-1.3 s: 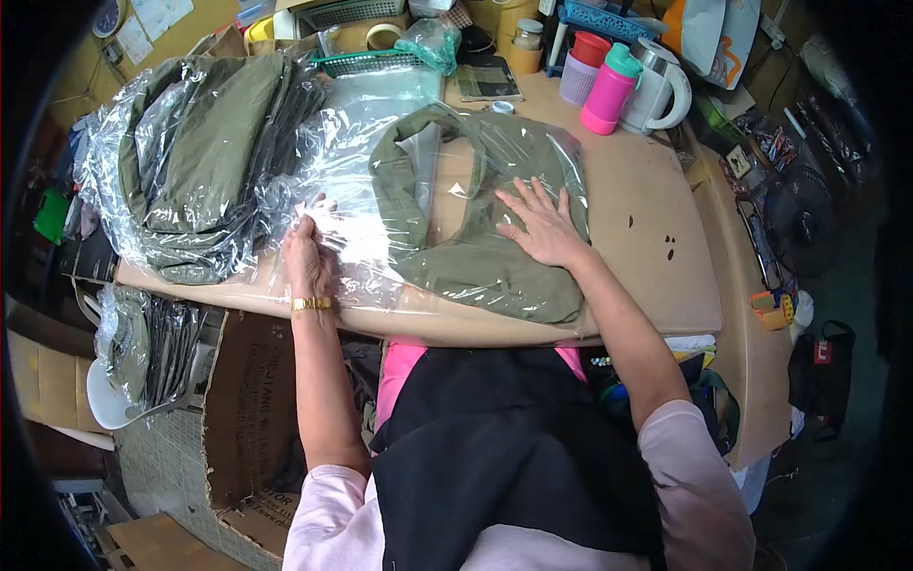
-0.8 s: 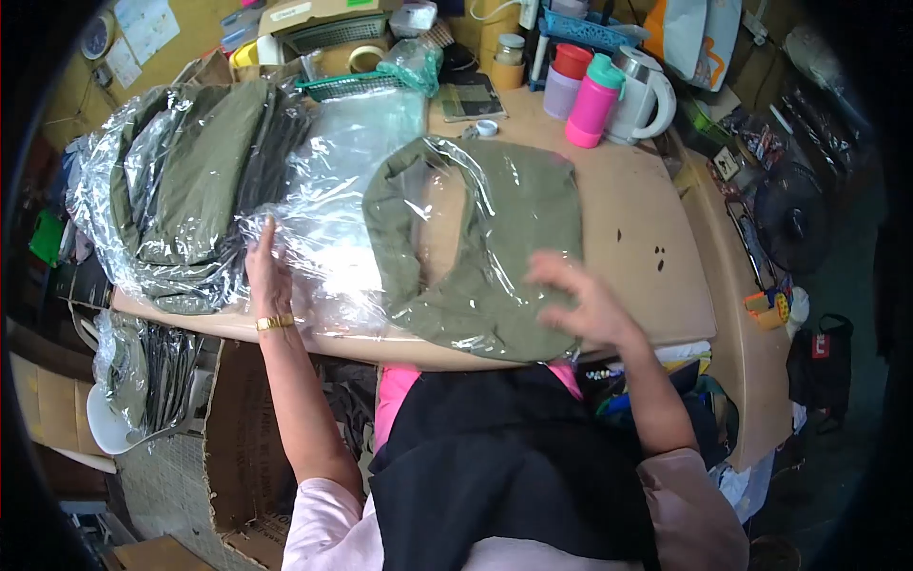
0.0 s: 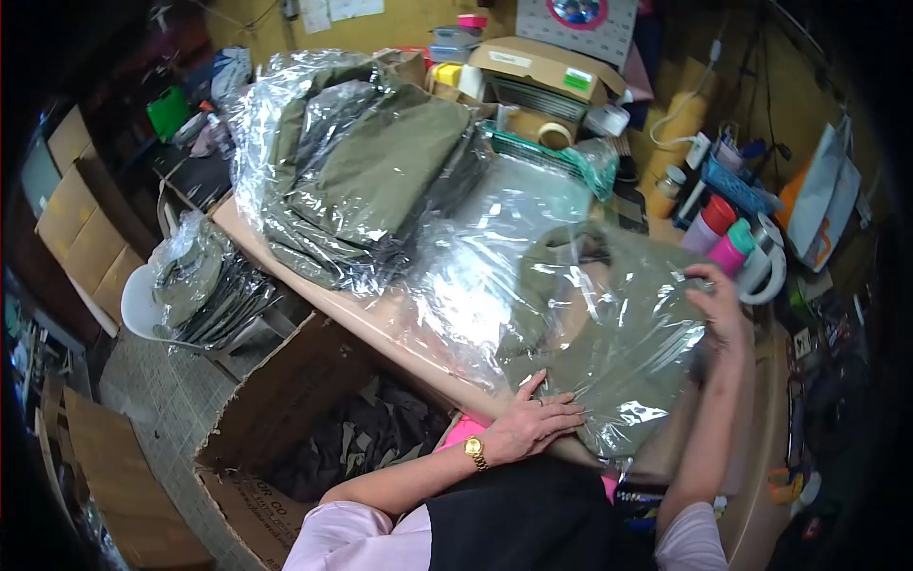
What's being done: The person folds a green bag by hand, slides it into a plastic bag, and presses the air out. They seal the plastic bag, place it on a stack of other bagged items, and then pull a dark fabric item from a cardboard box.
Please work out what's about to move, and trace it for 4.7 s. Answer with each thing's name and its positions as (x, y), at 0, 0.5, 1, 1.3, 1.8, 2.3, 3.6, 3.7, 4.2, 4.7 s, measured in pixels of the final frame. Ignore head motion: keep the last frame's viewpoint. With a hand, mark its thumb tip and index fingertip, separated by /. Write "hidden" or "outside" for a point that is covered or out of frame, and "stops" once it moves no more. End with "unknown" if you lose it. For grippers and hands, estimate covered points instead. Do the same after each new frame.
olive green bag in clear plastic sleeve: (606, 331) (509, 126) (362, 151) (364, 148) (371, 159) (367, 159) (380, 164) (383, 162) (378, 157) (372, 181)
left hand: (566, 432)/(583, 419) (421, 200)/(482, 191) (345, 192)/(326, 167) (365, 192)/(333, 158) (359, 222)/(304, 188) (335, 153)/(307, 120) (329, 143)/(319, 140) (329, 142)/(321, 143) (345, 121)/(339, 118) (382, 215)/(374, 178)
right hand: (691, 296)/(689, 272) outside (424, 122)/(438, 107) (419, 124)/(434, 95) (412, 146)/(434, 122) (365, 114)/(377, 79) (418, 124)/(414, 114) (415, 126)/(412, 116) (413, 133)/(409, 122) (412, 119)/(409, 116)

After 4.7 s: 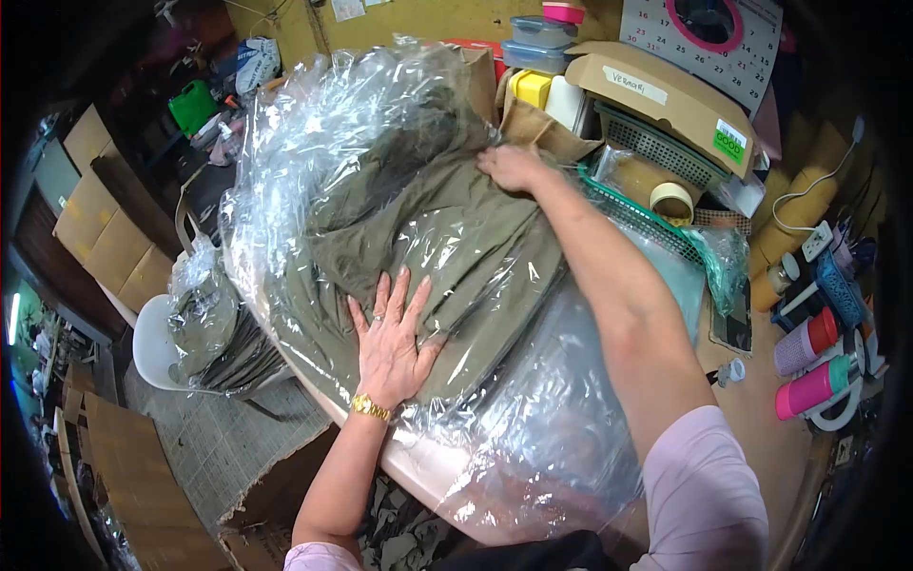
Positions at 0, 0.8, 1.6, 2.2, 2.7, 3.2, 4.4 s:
olive green bag in clear plastic sleeve: (421, 236) (433, 201) (414, 218) (474, 210) stops
dark and olive fabric bag: hidden hidden hidden hidden (423, 521) outside hidden
left hand: (438, 338)/(425, 278) (374, 189)/(348, 166) (397, 366)/(365, 311) (449, 559)/(449, 553) (444, 507)/(449, 504) (213, 517)/(226, 451) unknown
right hand: (482, 160)/(476, 150) (446, 309)/(430, 233) (415, 279)/(411, 258) (409, 510)/(382, 494) (408, 510)/(385, 489) (399, 570)/(395, 556) unknown

